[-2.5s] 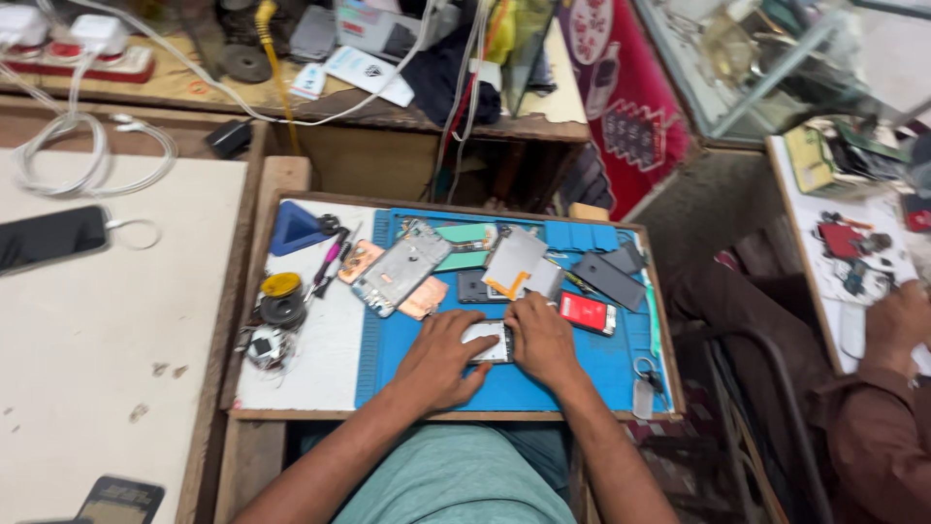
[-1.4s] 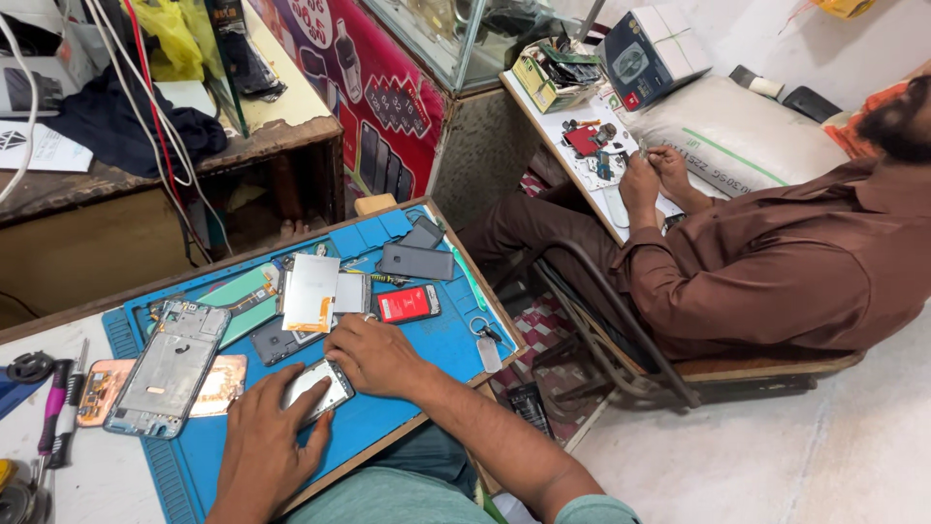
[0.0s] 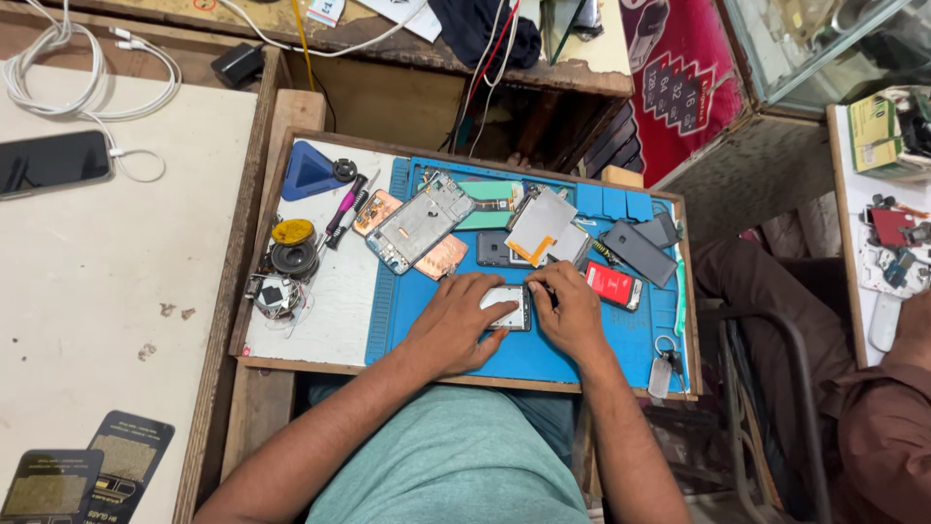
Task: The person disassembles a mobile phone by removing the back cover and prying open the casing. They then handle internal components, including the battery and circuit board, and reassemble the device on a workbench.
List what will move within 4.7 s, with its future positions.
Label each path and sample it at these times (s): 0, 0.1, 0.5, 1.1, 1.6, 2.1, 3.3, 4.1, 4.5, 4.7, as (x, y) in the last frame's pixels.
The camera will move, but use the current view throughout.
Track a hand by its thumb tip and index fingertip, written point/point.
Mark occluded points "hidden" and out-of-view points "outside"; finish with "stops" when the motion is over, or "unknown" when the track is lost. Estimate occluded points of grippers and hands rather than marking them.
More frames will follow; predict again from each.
thin metal pry tool: hidden hidden (555, 260) hidden hidden hidden hidden (579, 276) (780, 343) (756, 339)
left hand: (501, 335)/(510, 307) (501, 335)/(511, 307) (501, 330)/(510, 304) (502, 326)/(506, 265) (503, 326)/(508, 269) (501, 329)/(510, 275) (505, 336)/(506, 287) (505, 337)/(505, 292) (506, 340)/(507, 293) (506, 340)/(509, 280)
right hand: (532, 284)/(531, 278) (531, 288)/(529, 280) (522, 286)/(531, 290) (524, 284)/(532, 274) (529, 283)/(535, 278) (518, 286)/(525, 275) (529, 276)/(532, 271) (609, 268)/(583, 269) (766, 319)/(767, 319) (750, 327)/(761, 339)

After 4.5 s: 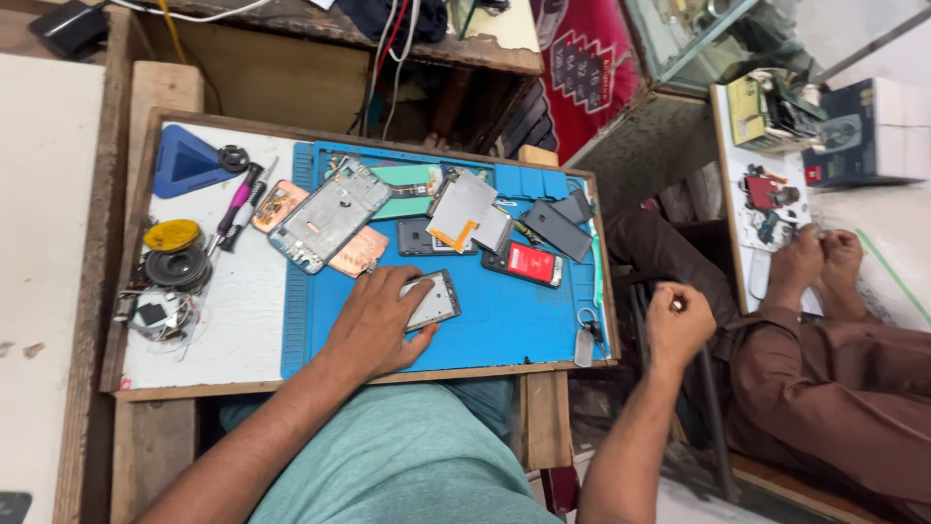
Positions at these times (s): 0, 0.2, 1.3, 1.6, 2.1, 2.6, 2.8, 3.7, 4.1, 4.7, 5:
phone body with silver metal plate and black rim: (422, 301) (420, 303) (420, 304) (405, 304) (405, 304) (405, 304) (405, 304) (405, 304) (397, 320) (438, 333) (435, 337)
thin metal pry tool: (678, 303) (659, 302) (519, 295) (637, 306) hidden hidden hidden hidden hidden hidden hidden
left hand: (433, 330)/(430, 282) (432, 330)/(430, 269) (427, 324)/(425, 266) (337, 179)/(301, 123) (380, 102)/(322, 63) (366, 131)/(298, 137) (356, 149)/(294, 146) (370, 360)/(387, 296) (361, 391)/(376, 332) (409, 409)/(424, 366) (407, 398)/(424, 349)
right hand: (666, 283)/(666, 283) (653, 291)/(663, 301) (507, 292)/(501, 287) (609, 286)/(621, 292) unknown

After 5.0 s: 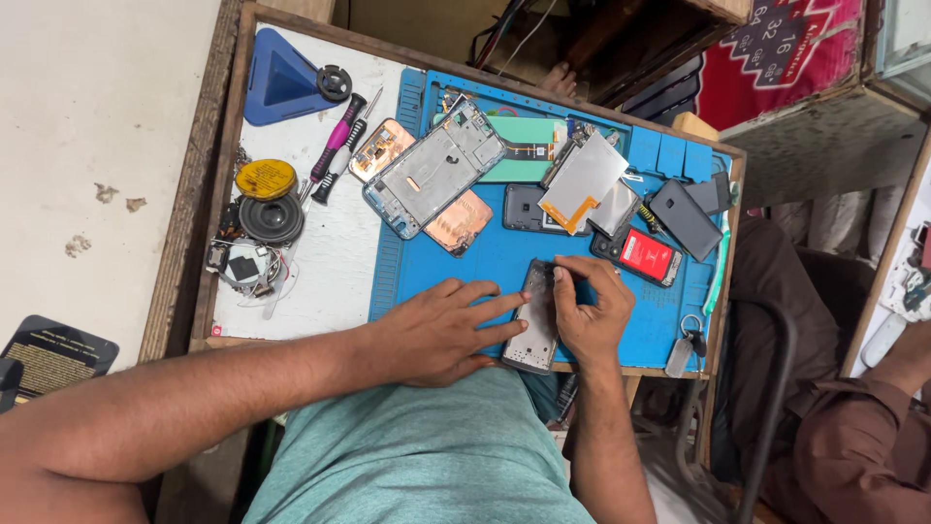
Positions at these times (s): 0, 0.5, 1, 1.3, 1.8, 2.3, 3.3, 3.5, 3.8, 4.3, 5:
phone body with silver metal plate and black rim: (535, 316) (534, 320) (533, 320) (536, 319) (538, 306) (553, 295) stops
left hand: (489, 369)/(521, 326) (487, 372)/(518, 328) (487, 373)/(517, 329) (488, 373)/(520, 329) (517, 346)/(537, 293) (514, 294)/(570, 212) (507, 292)/(556, 230) (502, 296)/(555, 233) (509, 299)/(565, 236) stops
right hand: (561, 268)/(561, 259) (543, 276)/(543, 269) (538, 277)/(538, 270) (550, 270)/(554, 262) (586, 272)/(589, 268) (604, 270)/(607, 261) (541, 272)/(545, 262) (542, 275)/(546, 266) (539, 282)/(543, 275) (529, 291)/(533, 285) (522, 294)/(524, 287)

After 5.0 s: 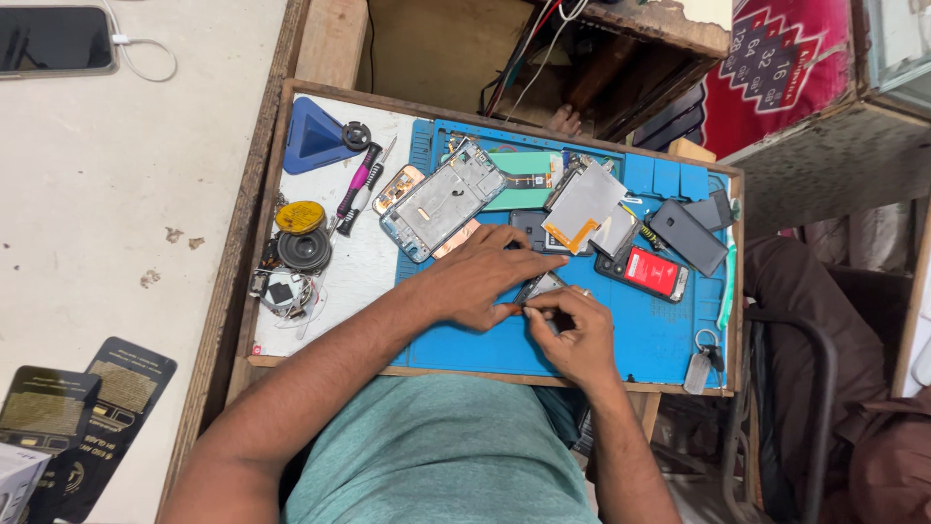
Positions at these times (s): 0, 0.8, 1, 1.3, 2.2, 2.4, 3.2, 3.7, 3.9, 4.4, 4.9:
right hand: (529, 310)/(531, 303) (528, 306)/(533, 302) (528, 309)/(531, 303) (540, 311)/(540, 301) (531, 299)/(535, 290) (528, 309)/(529, 298) (531, 302)/(531, 292) (525, 307)/(523, 295) (528, 295)/(530, 284) stops

